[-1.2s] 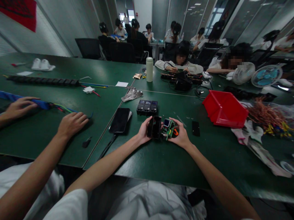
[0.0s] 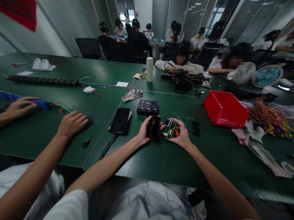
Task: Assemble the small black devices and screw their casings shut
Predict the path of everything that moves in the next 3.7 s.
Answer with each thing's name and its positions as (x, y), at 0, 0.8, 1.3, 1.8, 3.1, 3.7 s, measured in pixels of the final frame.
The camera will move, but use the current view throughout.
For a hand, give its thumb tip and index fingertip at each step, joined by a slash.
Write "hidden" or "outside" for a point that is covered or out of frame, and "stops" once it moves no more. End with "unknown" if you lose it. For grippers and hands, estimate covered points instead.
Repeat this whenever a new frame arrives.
black plastic device casing: (154, 127) (153, 127) (153, 127) (153, 127) (158, 128) (160, 129)
left hand: (151, 117)/(159, 117) (150, 116)/(158, 116) (150, 117)/(158, 116) (151, 117)/(159, 117) (160, 123)/(163, 121) (162, 124)/(164, 122)

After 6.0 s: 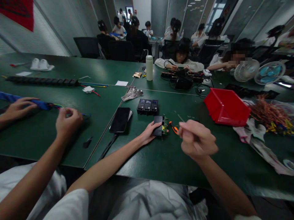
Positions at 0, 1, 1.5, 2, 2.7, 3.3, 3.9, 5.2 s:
black plastic device casing: (158, 126) (159, 127) (160, 128) (161, 129) (160, 129) (161, 129) (161, 128) (164, 125)
right hand: (180, 134)/(174, 128) (165, 137)/(168, 119) (165, 137)/(167, 120) (164, 137)/(168, 121) (165, 137)/(168, 121) (164, 137)/(168, 121) (165, 136)/(168, 121) (168, 133)/(172, 118)

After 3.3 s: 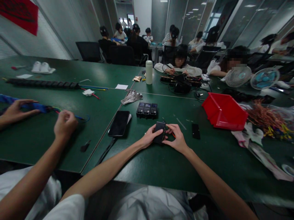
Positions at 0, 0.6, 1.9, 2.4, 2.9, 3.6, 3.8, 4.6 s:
black plastic device casing: (159, 133) (160, 132) (163, 129) (163, 130) (163, 133) (159, 128) (159, 128) (165, 127)
left hand: (163, 130)/(164, 126) (163, 131)/(164, 125) (161, 127)/(162, 123) (164, 134)/(164, 126) (166, 135)/(165, 125) (162, 131)/(156, 118) (161, 130)/(156, 119) (160, 127)/(161, 122)
right hand: (163, 141)/(166, 125) (164, 140)/(167, 125) (166, 137)/(171, 122) (165, 137)/(168, 122) (166, 134)/(167, 123) (164, 137)/(165, 125) (163, 137)/(164, 125) (171, 129)/(171, 125)

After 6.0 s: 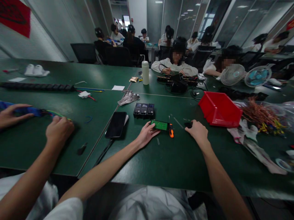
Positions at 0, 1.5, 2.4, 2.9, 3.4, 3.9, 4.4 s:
green circuit board with components: (159, 125) (160, 126) (154, 127) hidden hidden hidden hidden
flat black cover plate: (189, 125) (174, 126) (161, 127) stops
right hand: (186, 127)/(192, 123) (171, 128)/(171, 120) (163, 132)/(160, 126) (162, 132)/(160, 128) (162, 133)/(162, 130) (162, 132)/(162, 130) (163, 131)/(161, 127)

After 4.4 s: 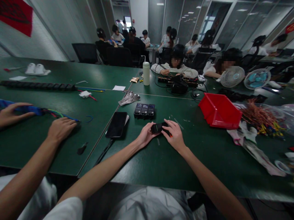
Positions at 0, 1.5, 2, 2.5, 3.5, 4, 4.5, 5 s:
black plastic device casing: (159, 129) (158, 130) (157, 130) (155, 132) (155, 132) (154, 131) (152, 128) (152, 128)
orange and black screwdriver: (172, 133) (172, 133) (172, 133) (172, 133) (172, 133) (173, 130) (178, 125) (177, 126)
left hand: (152, 124)/(155, 124) (160, 132)/(158, 122) (161, 133)/(159, 121) (158, 129)/(159, 121) (161, 133)/(157, 119) (158, 131)/(157, 122) (155, 129)/(154, 119) (155, 129)/(155, 120)
right hand: (164, 132)/(162, 127) (161, 141)/(165, 125) (161, 143)/(163, 126) (159, 143)/(159, 127) (159, 143)/(159, 129) (169, 130)/(171, 125) (178, 125)/(177, 123) (178, 125)/(176, 125)

